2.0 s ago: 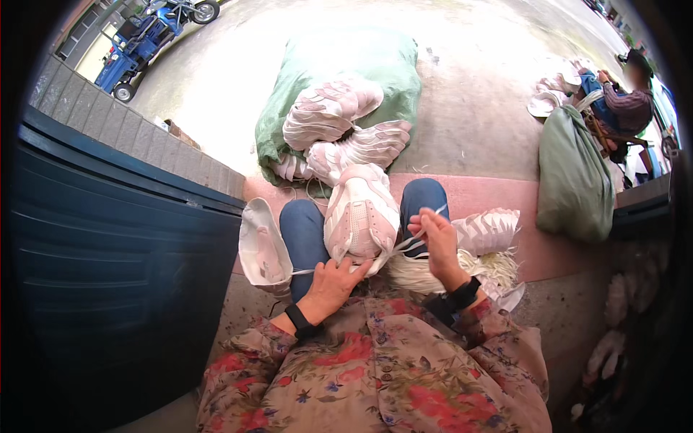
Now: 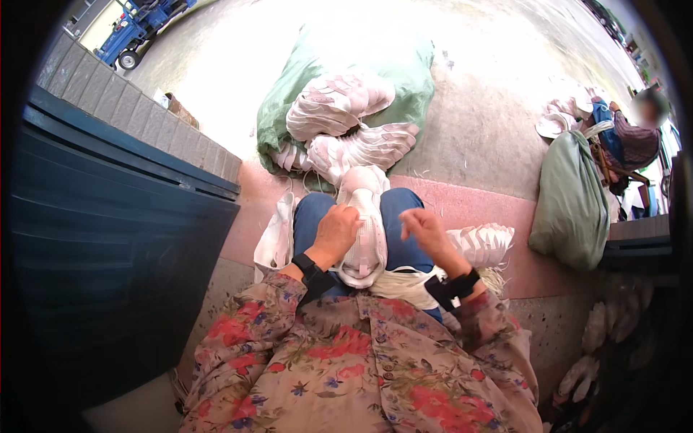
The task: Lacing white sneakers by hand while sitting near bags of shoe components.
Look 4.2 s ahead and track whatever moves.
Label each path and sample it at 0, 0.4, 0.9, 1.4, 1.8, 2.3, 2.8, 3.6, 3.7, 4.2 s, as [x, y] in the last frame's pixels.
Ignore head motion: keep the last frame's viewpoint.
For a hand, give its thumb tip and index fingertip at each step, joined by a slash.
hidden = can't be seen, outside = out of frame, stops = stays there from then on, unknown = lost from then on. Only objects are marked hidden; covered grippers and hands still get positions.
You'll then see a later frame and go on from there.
white shoelace: [384, 223] [373, 218] [369, 217] [367, 218] [361, 216] [362, 214] [346, 209] [362, 217] stops
left hand: [361, 223]/[355, 219] [363, 221]/[357, 219] [363, 217]/[358, 216] [363, 219]/[357, 215] [356, 223]/[353, 212] [357, 219]/[357, 212] [237, 184]/[237, 184] [245, 199]/[247, 195] [308, 222]/[309, 219] [341, 225]/[340, 223]
right hand: [405, 215]/[400, 213] [386, 220]/[382, 218] [377, 217]/[382, 218] [375, 216]/[376, 216] [372, 215]/[369, 211] [365, 220]/[365, 209] [417, 230]/[415, 223] [502, 217]/[499, 208] [430, 233]/[426, 228] [386, 223]/[386, 224]

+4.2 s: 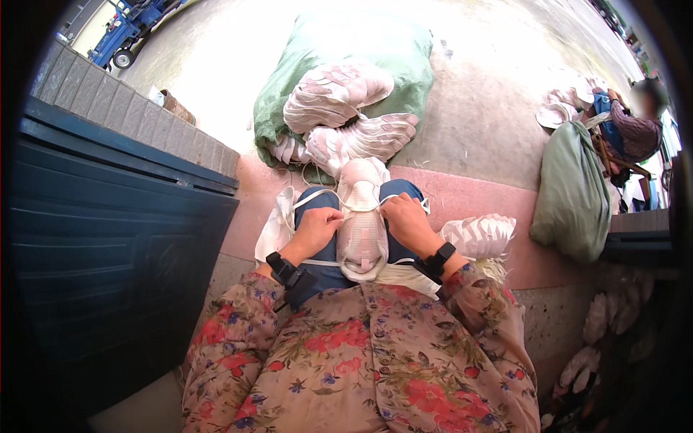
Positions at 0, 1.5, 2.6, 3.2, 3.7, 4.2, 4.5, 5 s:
white shoelace: [362, 210] [368, 210] [365, 212] [376, 207] [377, 206] [365, 211] [370, 207] [371, 211]
left hand: [341, 219]/[340, 217] [356, 217]/[350, 215] [355, 217]/[356, 211] [371, 217]/[369, 214] [369, 214]/[368, 209] [343, 212]/[337, 206] [349, 224]/[349, 213] [362, 236]/[367, 226]
right hand: [387, 216]/[386, 217] [382, 221]/[388, 219] [383, 216]/[379, 209] [382, 213]/[384, 206] [381, 214]/[380, 206] [347, 266]/[343, 261] [358, 226]/[361, 224] [374, 237]/[379, 242]

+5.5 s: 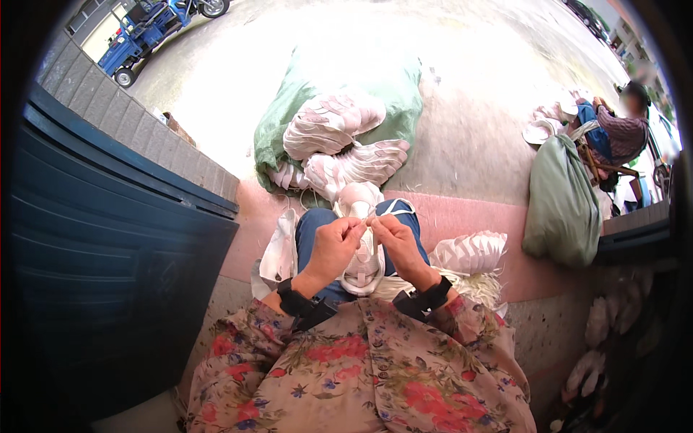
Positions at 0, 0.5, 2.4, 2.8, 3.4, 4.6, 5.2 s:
white shoelace: [367, 222] [361, 227] [386, 205] [355, 222] [357, 229] [363, 230] [368, 231]
left hand: [365, 228]/[365, 229] [359, 231]/[357, 230] [374, 207]/[379, 201] [235, 134]/[232, 152] [316, 229]/[320, 230] [348, 236]/[344, 236] [358, 235]/[353, 230]

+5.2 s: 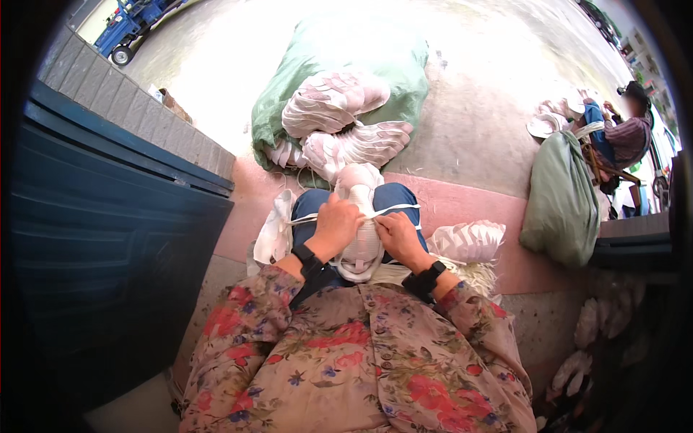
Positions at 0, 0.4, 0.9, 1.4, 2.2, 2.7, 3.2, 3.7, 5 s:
white shoelace: [368, 215] [367, 212] [375, 218] [374, 219] [372, 221] [382, 233] [365, 219] [348, 214] [399, 229]
left hand: [358, 220]/[353, 214] [363, 208]/[357, 203] [356, 210]/[350, 207] [352, 207]/[351, 206] [357, 199]/[361, 192] [383, 214]/[394, 203] [357, 213]/[354, 209] [336, 212]/[331, 210] [393, 227]/[396, 222]
right hand: [379, 226]/[377, 224] [379, 230]/[376, 225] [393, 206]/[387, 200] unknown

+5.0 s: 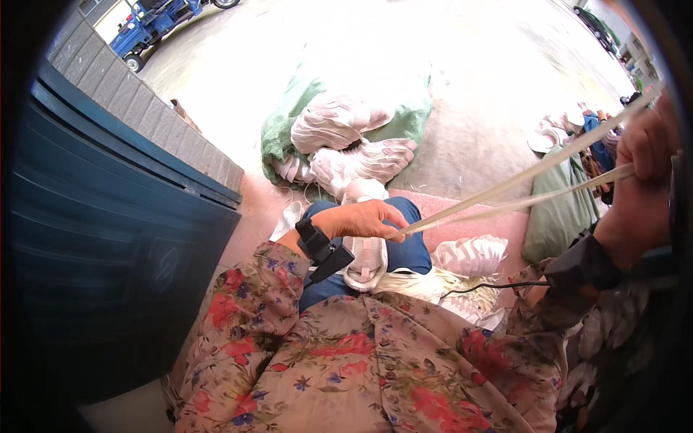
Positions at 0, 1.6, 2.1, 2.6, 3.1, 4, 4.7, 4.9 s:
white shoelace: [403, 231] [365, 233] stops
left hand: [398, 236]/[400, 232] [341, 236]/[338, 237] [345, 237]/[342, 236] [350, 250]/[346, 246] [366, 242]/[365, 239] [354, 248]/[356, 244] [365, 243]/[361, 244] [366, 244]/[364, 244]

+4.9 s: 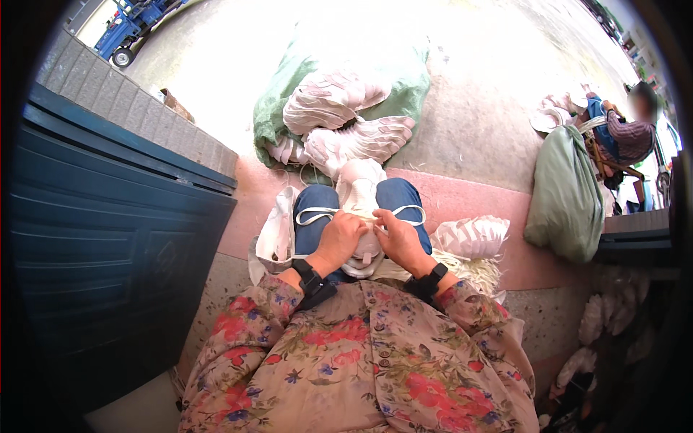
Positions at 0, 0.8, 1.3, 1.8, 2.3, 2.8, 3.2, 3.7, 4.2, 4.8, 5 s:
white shoelace: [366, 218] [378, 220] [359, 220] [357, 219] [355, 218] [360, 219] [355, 220] [353, 222] [342, 223] [352, 220] [363, 221]
left hand: [362, 229]/[360, 229] [364, 232]/[370, 219] [356, 249]/[360, 240] [357, 246]/[359, 237] [350, 243]/[356, 231] [336, 226]/[340, 218] [288, 215]/[290, 213] [256, 200]/[259, 187] [157, 173]/[160, 165] [318, 211]/[317, 203] [363, 223]/[360, 219]
right hand: [376, 229]/[376, 214] [386, 217]/[387, 209] [377, 230]/[375, 226] [372, 226]/[371, 229] [369, 235]/[363, 223] [370, 236]/[368, 231] [392, 226]/[388, 219] [391, 208]/[386, 204] [383, 243]/[384, 235] [383, 223]/[376, 216] [385, 226]/[380, 216]

